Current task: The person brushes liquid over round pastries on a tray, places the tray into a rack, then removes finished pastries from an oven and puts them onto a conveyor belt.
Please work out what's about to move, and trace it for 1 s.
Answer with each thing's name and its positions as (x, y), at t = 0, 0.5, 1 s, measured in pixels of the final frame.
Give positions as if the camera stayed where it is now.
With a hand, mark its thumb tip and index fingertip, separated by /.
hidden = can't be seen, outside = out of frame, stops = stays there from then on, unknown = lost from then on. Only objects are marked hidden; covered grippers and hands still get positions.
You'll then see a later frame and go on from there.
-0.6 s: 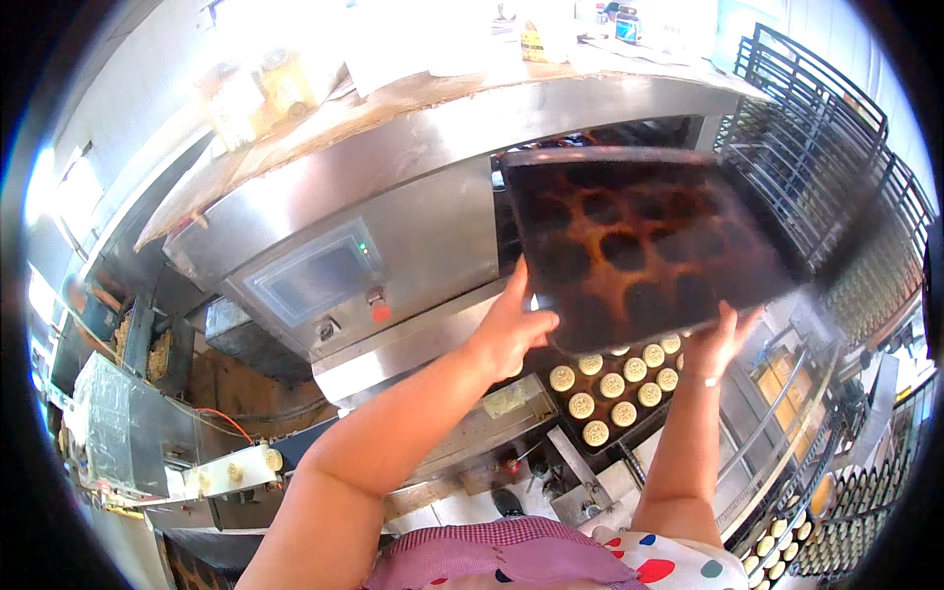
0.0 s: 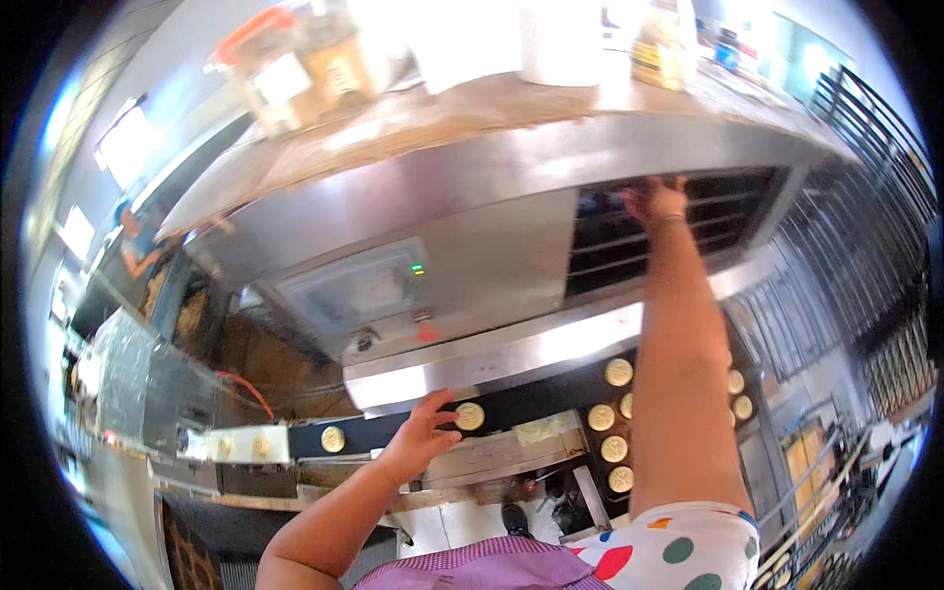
left hand: (460, 438)/(453, 395) (439, 551)/(442, 539) outside
right hand: (646, 175)/(679, 180) (547, 442)/(544, 440) outside

